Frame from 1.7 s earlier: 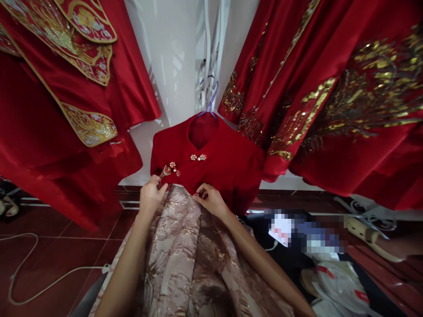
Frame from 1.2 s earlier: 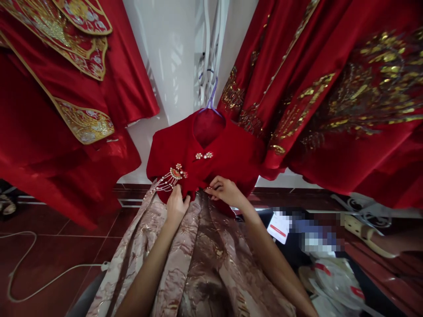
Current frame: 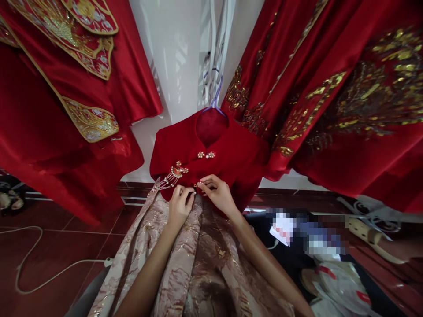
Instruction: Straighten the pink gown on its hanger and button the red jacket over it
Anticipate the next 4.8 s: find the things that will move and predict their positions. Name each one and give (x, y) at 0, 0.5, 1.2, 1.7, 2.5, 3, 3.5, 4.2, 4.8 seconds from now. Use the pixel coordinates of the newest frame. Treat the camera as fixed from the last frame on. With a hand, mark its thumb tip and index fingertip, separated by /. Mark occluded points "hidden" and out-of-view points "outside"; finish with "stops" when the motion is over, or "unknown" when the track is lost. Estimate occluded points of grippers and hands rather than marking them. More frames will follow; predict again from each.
left hand: (193, 195)/(195, 191) (194, 196)/(192, 193) (193, 197)/(192, 193) (194, 199)/(187, 194) (196, 200)/(193, 198) (196, 200)/(192, 199) (183, 171)/(185, 172) (203, 164)/(203, 162) (209, 158)/(211, 157)
right hand: (199, 185)/(201, 183) (198, 190)/(198, 187) (196, 191)/(194, 188) (204, 197)/(202, 186) (200, 195)/(197, 191) (198, 197)/(194, 194) (211, 199)/(207, 197) (217, 207)/(213, 205) (222, 192)/(217, 190)

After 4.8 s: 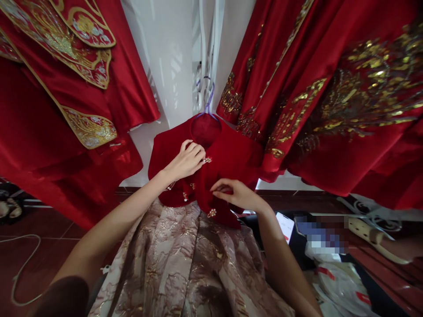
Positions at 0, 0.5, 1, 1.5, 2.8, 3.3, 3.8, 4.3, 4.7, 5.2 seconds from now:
red velvet jacket: (208, 170) (206, 171) (207, 141) (203, 166) (146, 183) stops
pink brocade gown: (192, 261) (192, 261) (192, 261) (190, 240) (188, 240) (190, 243) (188, 243) (188, 240) stops
left hand: (204, 161)/(205, 161) (192, 149)/(195, 140) (168, 142)/(165, 122) (154, 165)/(153, 163) (161, 164)/(159, 168) (204, 165)/(201, 167) (197, 167)/(194, 169) (216, 169)/(211, 173) (188, 148)/(189, 151) (151, 148)/(150, 152)
right hand: (216, 194)/(212, 192) (203, 136)/(204, 131) (224, 141)/(237, 145) (241, 139)/(250, 150) (256, 158)/(256, 158) (260, 164)/(259, 164) (263, 163)/(263, 165) (244, 136)/(244, 137) (245, 130)/(245, 132) (244, 128)/(245, 131)

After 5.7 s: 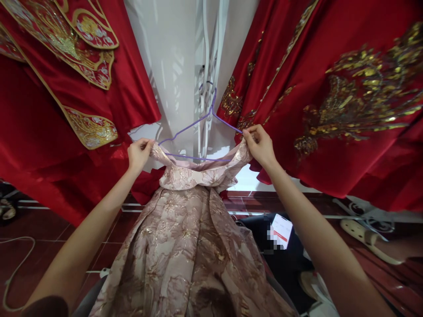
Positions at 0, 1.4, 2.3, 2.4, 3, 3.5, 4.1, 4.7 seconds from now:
red velvet jacket: (149, 185) (187, 150) (182, 157) (184, 155) (206, 149) (204, 154) (205, 157) (205, 171)
pink brocade gown: (192, 240) (195, 241) (191, 260) stops
left hand: (154, 141)/(155, 143) (181, 113)/(176, 118) (184, 137)/(177, 138) (183, 137)/(177, 138) (185, 140)/(182, 141) (185, 142)/(184, 141) (199, 157)/(199, 155) (197, 167)/(192, 162)
right hand: (244, 132)/(245, 135) (242, 134)/(246, 141) (207, 162)/(214, 161) (211, 154)/(219, 150) (260, 140)/(267, 139) (214, 139)/(224, 148) (208, 154)/(216, 162) (208, 162)/(206, 160)

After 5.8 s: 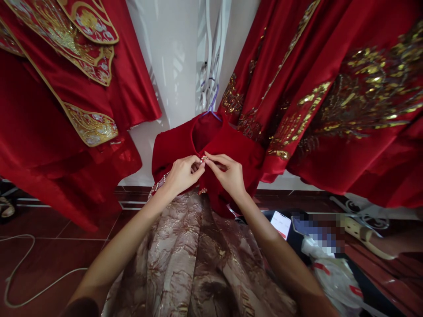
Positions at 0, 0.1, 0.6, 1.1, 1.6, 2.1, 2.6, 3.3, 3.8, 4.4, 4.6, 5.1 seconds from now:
left hand: (204, 166)/(204, 168) (204, 165)/(204, 168) (204, 167)/(203, 171) (202, 165)/(209, 165) (204, 189)/(201, 187) (189, 187)/(189, 183) (178, 174)/(172, 166) (177, 171)/(176, 165) (175, 175)/(171, 169) (167, 190)/(165, 183) (165, 184)/(164, 183) (190, 209)/(191, 201)
right hand: (209, 162)/(205, 154) (209, 162)/(206, 154) (207, 164)/(205, 153) (210, 178)/(215, 157) (216, 183)/(211, 175) (191, 191)/(190, 178) (192, 183)/(193, 175) (181, 168)/(182, 164) (183, 174)/(182, 166) (192, 199)/(195, 192) (193, 198)/(196, 194) (209, 187)/(211, 185)

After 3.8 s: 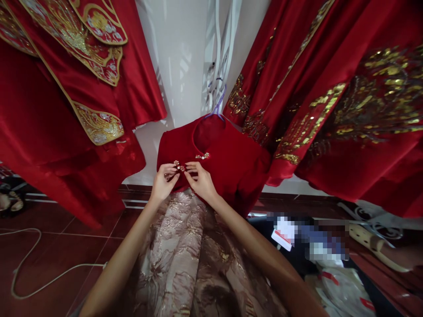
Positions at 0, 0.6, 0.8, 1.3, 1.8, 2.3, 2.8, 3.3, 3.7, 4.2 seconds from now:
left hand: (179, 176)/(175, 169) (170, 190)/(169, 183) (169, 185)/(167, 184) (193, 210)/(194, 202) (197, 206)/(189, 194) (196, 202)/(193, 199) (195, 203)/(193, 199) (196, 202)/(194, 199) (195, 202)/(192, 198) (191, 201)/(188, 198)
right hand: (187, 175)/(186, 167) (195, 201)/(198, 193) (196, 199)/(199, 196) (213, 189)/(215, 187) (195, 201)/(195, 198) (197, 196)/(197, 194) (198, 196)/(197, 194) (198, 196)/(196, 194) (201, 195)/(198, 192) (216, 179)/(212, 177)

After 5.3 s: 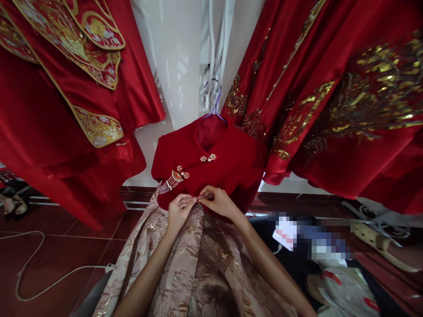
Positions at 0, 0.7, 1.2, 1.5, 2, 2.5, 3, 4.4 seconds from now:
red velvet jacket: (209, 167) (210, 168) (210, 168) (210, 168) (211, 169) (212, 171) (212, 172) (155, 188)
pink brocade gown: (197, 260) (197, 260) (197, 260) (197, 260) (197, 260) (197, 260) (197, 260) (194, 238)
left hand: (196, 200)/(192, 197) (185, 176)/(185, 173) (185, 175)/(184, 172) (192, 170)/(194, 169) (208, 161)/(209, 158) (214, 160)/(212, 160) (205, 151)/(206, 146) unknown
right hand: (201, 200)/(200, 198) (208, 202)/(208, 201) (204, 203)/(205, 202) (208, 205)/(208, 203) (223, 212)/(225, 210) (223, 205)/(219, 201) (218, 135)/(215, 129) (252, 146)/(252, 149)

